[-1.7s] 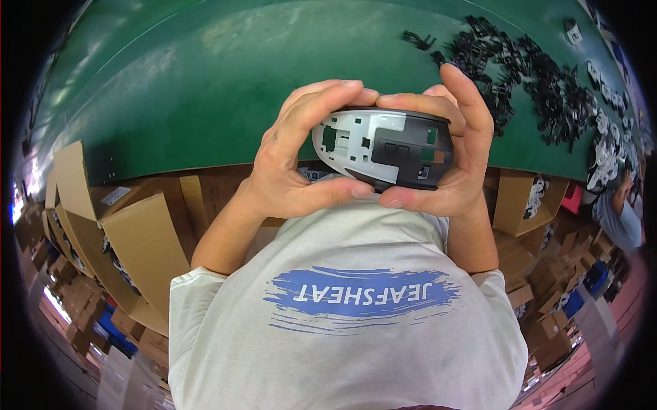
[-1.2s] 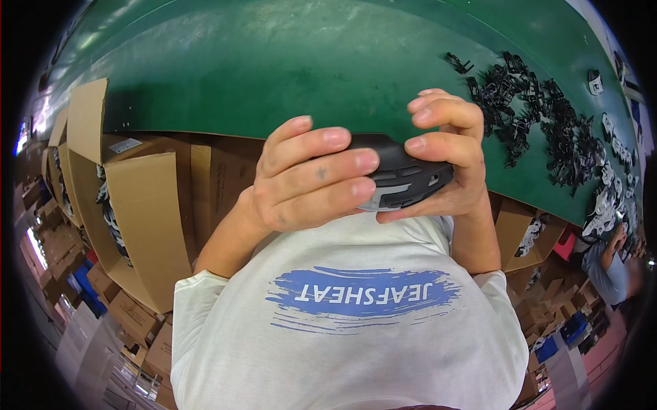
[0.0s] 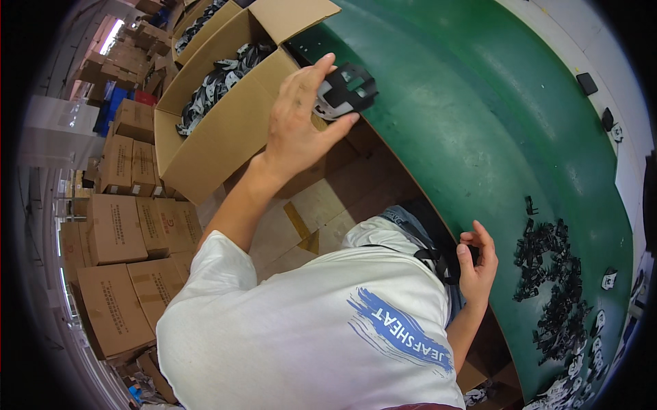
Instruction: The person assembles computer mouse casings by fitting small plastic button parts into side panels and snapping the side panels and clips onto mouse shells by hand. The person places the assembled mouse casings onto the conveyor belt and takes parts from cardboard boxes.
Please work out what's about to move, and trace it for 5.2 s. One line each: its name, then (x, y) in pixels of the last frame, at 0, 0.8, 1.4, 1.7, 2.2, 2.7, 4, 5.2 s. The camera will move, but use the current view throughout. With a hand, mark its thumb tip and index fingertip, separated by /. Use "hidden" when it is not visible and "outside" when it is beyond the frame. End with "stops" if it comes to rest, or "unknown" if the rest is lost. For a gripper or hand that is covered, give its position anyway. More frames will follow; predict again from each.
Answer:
black and white mouse shell: (609, 279) (609, 279) (609, 279) (609, 279) (601, 261) (565, 188) (525, 191) (522, 204)
small black plastic clip: hidden hidden hidden hidden (513, 325) (541, 301) (528, 191) (522, 201)
left hand: (350, 115)/(332, 56) (241, 42)/(229, 41) (579, 225)/(589, 212) (602, 280)/(609, 266) (596, 265)/(607, 263) (574, 170)/(577, 186) (523, 171)/(536, 171) (520, 180)/(532, 189)
right hand: (460, 246)/(474, 223) (472, 267)/(481, 251) (518, 290)/(526, 289) (522, 306)/(528, 306) (511, 315)/(519, 316) (537, 310)/(546, 307) (527, 199)/(556, 196) (526, 215)/(549, 207)

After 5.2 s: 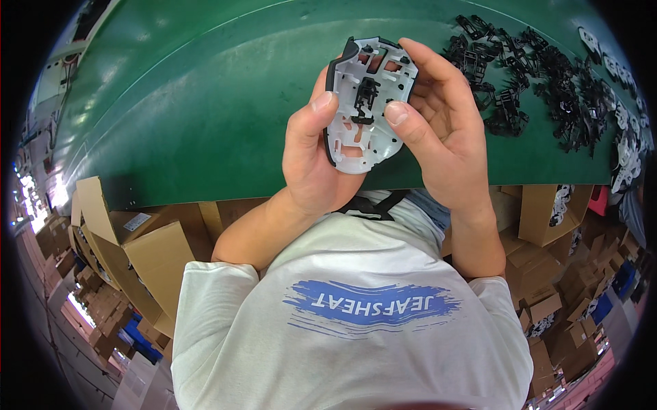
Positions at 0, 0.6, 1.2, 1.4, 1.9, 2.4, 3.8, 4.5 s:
black and white mouse shell: (368, 105) (375, 101) (384, 107) (377, 103) (114, 211) hidden hidden hidden
black and white mouse shell: (589, 41) (589, 41) (589, 41) (589, 41) hidden hidden outside outside
small black plastic clip: (365, 98) (375, 101) (380, 107) (373, 100) (110, 203) hidden hidden hidden
small black plastic clip: hidden hidden hidden hidden hidden hidden (466, 105) (330, 80)
left hand: (319, 95)/(364, 55) (360, 118)/(352, 65) (362, 122)/(362, 72) (360, 119)/(348, 68) (111, 213)/(102, 197) (100, 246)/(106, 241) outside outside
right hand: (391, 107)/(413, 47) (385, 122)/(400, 64) (382, 123)/(401, 60) (386, 118)/(398, 49) (480, 116)/(481, 85) (468, 106)/(467, 92) (466, 112)/(476, 99) (351, 86)/(350, 71)

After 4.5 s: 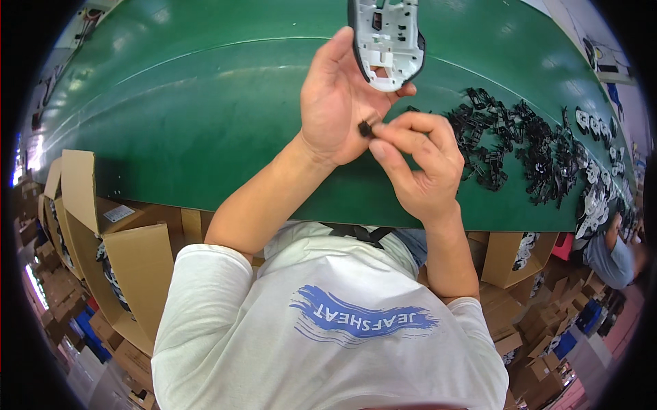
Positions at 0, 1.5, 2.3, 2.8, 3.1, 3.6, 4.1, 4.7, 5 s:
black and white mouse shell: (387, 39) (393, 70) (432, 102) (435, 108) (440, 113) (426, 110) (422, 106) (429, 116) (426, 118)
small black plastic clip: (368, 128) (400, 140) (426, 98) (433, 104) (434, 108) (423, 107) (418, 105) (421, 115) (419, 118)
left hand: (328, 33)/(385, 23) (331, 64)/(390, 54) (383, 82)/(426, 78) (409, 97)/(435, 85) (401, 95)/(437, 94) (414, 122)/(420, 94) (401, 115)/(406, 83) (402, 124)/(408, 86) (400, 125)/(405, 86)
right hand: (382, 136)/(387, 125) (404, 147)/(414, 140) (441, 111)/(448, 110) (447, 115)/(462, 96) (461, 114)/(490, 85) (440, 118)/(457, 83) (419, 123)/(450, 79) (416, 132)/(450, 91) (415, 133)/(448, 93)

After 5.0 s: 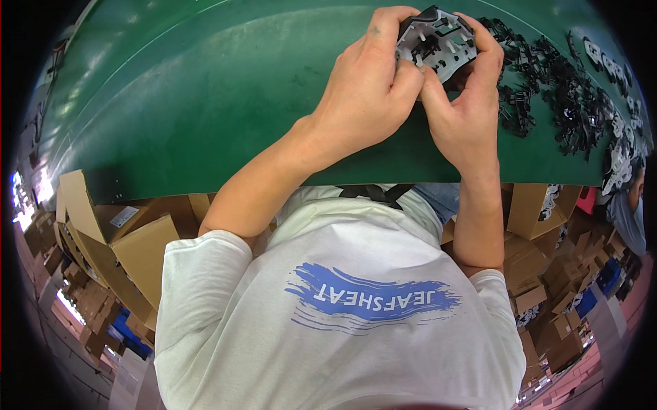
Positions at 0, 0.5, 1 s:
black and white mouse shell: (435, 47) (433, 54) (55, 175)
left hand: (403, 60)/(401, 13) (422, 59)/(422, 15) (47, 183)/(42, 173)
right hand: (423, 67)/(458, 17) (431, 70)/(463, 12) (501, 118)/(507, 100)

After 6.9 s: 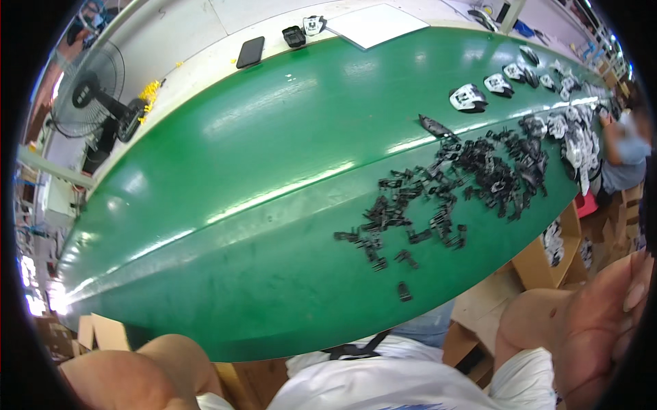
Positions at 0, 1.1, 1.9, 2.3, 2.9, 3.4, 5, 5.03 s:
black and white mouse shell: (467, 98) (467, 98) (467, 98) (467, 98) (429, 93) (317, 158) (299, 221) (300, 222)
small black plastic clip: hidden hidden hidden (451, 276) (446, 263) hidden (306, 221) (307, 221)
long black plastic side panel: (435, 126) (437, 106) (447, 105) hidden hidden hidden hidden hidden

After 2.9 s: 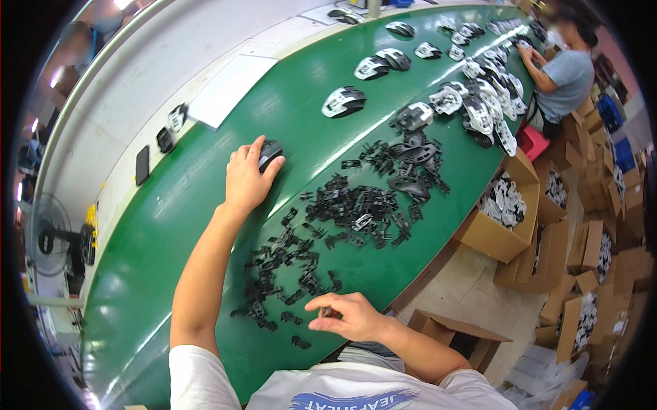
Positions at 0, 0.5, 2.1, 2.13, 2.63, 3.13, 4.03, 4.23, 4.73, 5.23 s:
black and white mouse shell: (266, 156) (172, 291) (193, 321) (195, 321) (193, 320) (193, 317) (181, 307) (187, 309) stops
small black plastic clip: (328, 312) hidden (203, 315) (204, 315) (198, 316) (201, 312) (193, 300) (196, 301) stops
left hand: (277, 161)/(258, 139) (152, 272)/(177, 255) (181, 301)/(206, 291) (182, 301)/(209, 290) (180, 304)/(203, 289) (181, 306)/(202, 289) (191, 315)/(186, 287) (202, 311)/(192, 289) (204, 312)/(187, 293) (205, 310)/(188, 293)
right hand: (312, 327)/(310, 308) (247, 328)/(239, 310) (217, 310)/(202, 315) (217, 308)/(202, 313) (211, 314)/(199, 317) (212, 307)/(201, 310) (199, 302)/(190, 266) (203, 304)/(188, 275) (213, 307)/(193, 277) (211, 306)/(185, 278)

